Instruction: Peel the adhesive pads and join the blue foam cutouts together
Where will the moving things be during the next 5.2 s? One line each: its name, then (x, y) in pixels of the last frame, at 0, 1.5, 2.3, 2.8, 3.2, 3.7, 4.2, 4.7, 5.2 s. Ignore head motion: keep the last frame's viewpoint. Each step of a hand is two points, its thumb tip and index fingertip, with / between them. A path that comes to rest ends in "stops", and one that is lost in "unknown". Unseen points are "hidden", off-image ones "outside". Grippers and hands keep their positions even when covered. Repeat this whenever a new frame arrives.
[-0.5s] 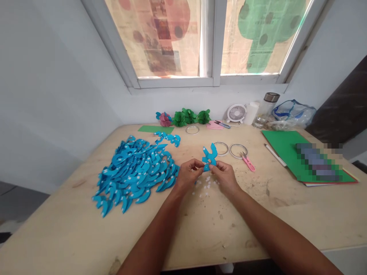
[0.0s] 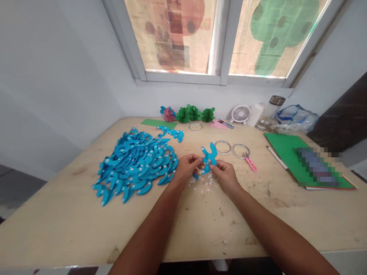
left hand: (205, 160)/(204, 164) (205, 158)/(203, 164) (205, 158)/(204, 162) (206, 158)/(205, 163) (206, 158)/(204, 162) (206, 158)/(205, 161) (206, 158)/(203, 159) (207, 157)/(206, 154) (208, 159)/(205, 154)
right hand: (210, 165)/(209, 168) (206, 170)/(210, 175) (206, 170)/(209, 173) (206, 170)/(210, 174) (207, 168)/(209, 173) (208, 169)/(210, 175) (208, 169)/(210, 174) (207, 170)/(212, 176) (209, 167)/(208, 170)

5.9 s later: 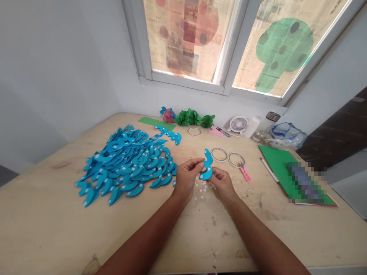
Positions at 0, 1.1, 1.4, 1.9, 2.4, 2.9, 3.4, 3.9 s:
blue foam cutout: (208, 164) (208, 166) (211, 168) (211, 169) (212, 170) (213, 170) (211, 171) (207, 172)
blue foam cutout: (207, 165) (208, 167) (210, 169) (211, 169) (212, 170) (212, 171) (210, 171) (207, 173)
left hand: (205, 164)/(204, 159) (206, 166)/(204, 161) (208, 168)/(208, 165) (210, 169)/(209, 165) (212, 174)/(212, 165) (212, 173)/(211, 167) (208, 168)/(208, 162) (211, 171)/(206, 157)
right hand: (206, 175)/(205, 177) (214, 170)/(209, 177) (213, 169)/(209, 175) (212, 169)/(208, 175) (214, 169)/(213, 174) (214, 169)/(212, 174) (213, 169)/(210, 176) (209, 174)/(209, 183)

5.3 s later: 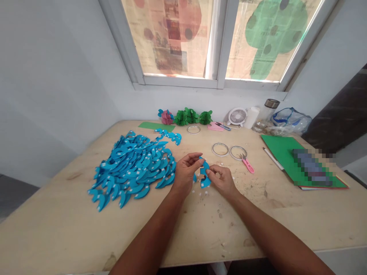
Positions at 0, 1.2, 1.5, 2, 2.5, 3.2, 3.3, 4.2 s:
blue foam cutout: (205, 171) (206, 174) (205, 176) (205, 175) (203, 176) (201, 178) (202, 178) (208, 168)
blue foam cutout: (204, 172) (205, 175) (204, 177) (205, 176) (203, 177) (200, 179) (200, 179) (208, 169)
left hand: (205, 162)/(201, 155) (201, 161)/(202, 159) (200, 161)/(199, 162) (203, 163)/(205, 157) (202, 163)/(203, 162) (199, 161)/(201, 155) (199, 160)/(201, 155) (206, 163)/(203, 171)

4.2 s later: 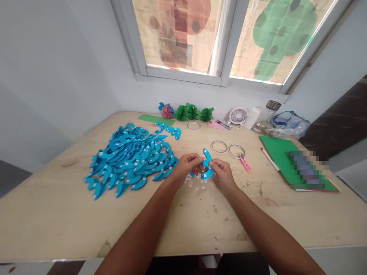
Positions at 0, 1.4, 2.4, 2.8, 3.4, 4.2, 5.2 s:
blue foam cutout: (207, 164) (205, 158) (205, 159) (207, 155) (211, 153) (211, 154) (209, 156)
blue foam cutout: (206, 165) (204, 159) (205, 160) (207, 156) (210, 154) (211, 155) (208, 157)
left hand: (205, 159)/(202, 167) (204, 159)/(200, 163) (204, 158)/(201, 163) (205, 156)/(204, 160) (211, 166)/(212, 160) (208, 165)/(210, 160) (208, 163)/(210, 162)
right hand: (209, 163)/(208, 169) (207, 163)/(205, 168) (209, 162)/(207, 166) (210, 161)/(210, 166) (215, 158)/(213, 161) (212, 159)/(211, 164) (211, 160)/(209, 165)

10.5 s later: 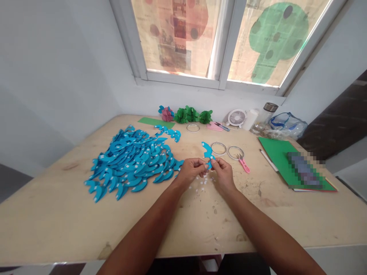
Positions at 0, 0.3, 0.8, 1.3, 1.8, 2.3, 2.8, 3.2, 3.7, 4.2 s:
blue foam cutout: (208, 154) (211, 153) (212, 153) (212, 153) (205, 157) (207, 159) (206, 159) (205, 161) (208, 169) (209, 165)
blue foam cutout: (208, 155) (211, 154) (211, 154) (211, 154) (205, 158) (207, 159) (205, 159) (205, 162) (207, 170) (209, 165)
left hand: (210, 166)/(207, 170) (214, 170)/(210, 163) (210, 168)/(212, 164) (211, 167)/(210, 160) (205, 160)/(202, 155) (204, 162)/(204, 159) (205, 161)/(202, 158) (203, 160)/(201, 157) (206, 167)/(208, 163) (208, 167)/(211, 161)

